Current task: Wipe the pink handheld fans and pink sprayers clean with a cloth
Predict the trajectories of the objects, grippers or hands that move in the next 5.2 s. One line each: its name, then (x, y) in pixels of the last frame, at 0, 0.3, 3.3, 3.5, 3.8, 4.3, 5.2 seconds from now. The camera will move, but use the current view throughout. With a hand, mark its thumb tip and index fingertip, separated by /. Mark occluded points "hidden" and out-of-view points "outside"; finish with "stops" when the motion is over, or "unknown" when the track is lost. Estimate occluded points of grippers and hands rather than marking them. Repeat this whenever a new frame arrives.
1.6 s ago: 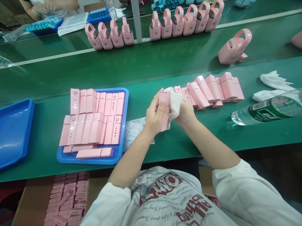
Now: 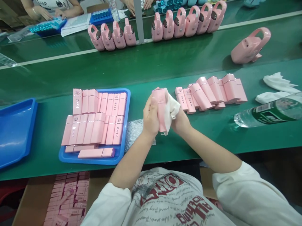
white cleaning cloth: (170, 110) (165, 110) outside outside outside (245, 76) (165, 101)
slim rectangular pink device: (161, 109) (158, 105) (158, 113) (157, 112) (160, 114) (163, 117) (164, 119)
left hand: (153, 96)/(162, 91) (159, 100)/(157, 89) (152, 95)/(158, 99) (151, 95)/(159, 99) (154, 95)/(162, 100) (159, 96)/(163, 98) (160, 98)/(163, 97)
right hand: (172, 104)/(161, 108) (167, 108)/(165, 102) outside outside outside unknown

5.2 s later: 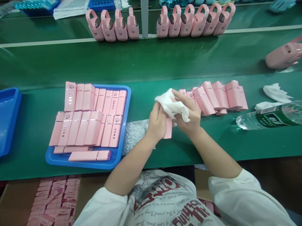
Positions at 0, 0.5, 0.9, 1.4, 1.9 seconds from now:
white cleaning cloth: (172, 105) (172, 103) (187, 105) (197, 107) (184, 112)
slim rectangular pink device: (168, 124) (169, 125) (169, 118) (172, 117) (168, 115)
left hand: (165, 101)/(169, 100) (164, 101)/(169, 96) (165, 101)/(172, 95) (170, 104)/(174, 96) (167, 103)/(167, 97)
right hand: (173, 113)/(167, 101) (174, 115)/(172, 101) (190, 97)/(178, 100) (186, 108)/(185, 108) (175, 106)/(176, 113)

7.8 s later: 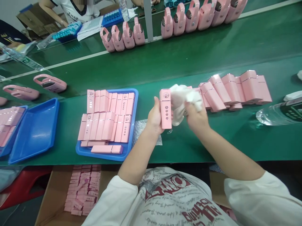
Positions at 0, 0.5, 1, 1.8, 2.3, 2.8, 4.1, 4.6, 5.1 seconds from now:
white cleaning cloth: (184, 100) (185, 125) (192, 108) (185, 104) (187, 99) hidden (183, 106) (182, 105) (189, 103)
slim rectangular pink device: (166, 109) hidden hidden (154, 116) (173, 119) (172, 120) (168, 119) (165, 116) (171, 119)
right hand: (185, 100)/(181, 102) (185, 111)/(180, 114) (199, 94)/(195, 92) (193, 92)/(191, 91) (188, 102)/(181, 100) unknown

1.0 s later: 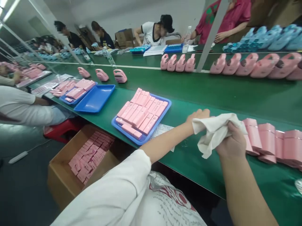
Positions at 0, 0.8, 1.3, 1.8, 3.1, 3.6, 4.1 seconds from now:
white cleaning cloth: (216, 130) (211, 126) (214, 121) hidden (209, 126) (208, 124) (215, 126)
slim rectangular pink device: hidden (181, 122) (195, 132) (193, 133) (190, 131) (189, 127) (193, 132)
right hand: (228, 121)/(225, 119) (223, 118)/(222, 118) (215, 123)/(209, 121) unknown

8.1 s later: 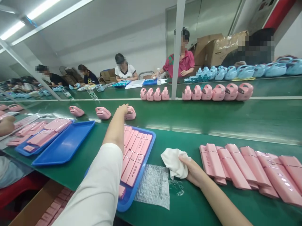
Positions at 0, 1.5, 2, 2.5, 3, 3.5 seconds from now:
white cleaning cloth: (175, 162) (167, 192) (179, 170) (178, 168) (171, 174) (174, 174)
rounded pink device with handle: (129, 113) (154, 178) (164, 178) (160, 177) (165, 191) (165, 182)
left hand: (130, 110)/(128, 106) (149, 200)/(153, 172) (167, 211)/(166, 185) (170, 202)/(151, 170) (167, 216)/(158, 180) (163, 204)/(151, 173)
right hand: (177, 156)/(173, 155) (164, 207)/(160, 205) (176, 170)/(172, 165) (176, 170)/(171, 172) (170, 216)/(164, 178) (164, 208)/(164, 172)

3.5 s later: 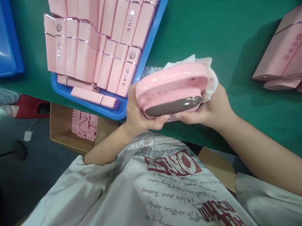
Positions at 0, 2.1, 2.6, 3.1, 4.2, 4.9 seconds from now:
white cleaning cloth: (203, 72) (184, 95) (207, 58) (228, 67) (262, 61) outside
rounded pink device with handle: (172, 90) hidden (165, 83) (181, 114) (185, 104) (192, 66)
right hand: (170, 121)/(175, 75) (182, 124)/(167, 119) (189, 95)/(177, 100) (233, 66)/(188, 74) (267, 78)/(203, 62) (268, 63)/(224, 59)

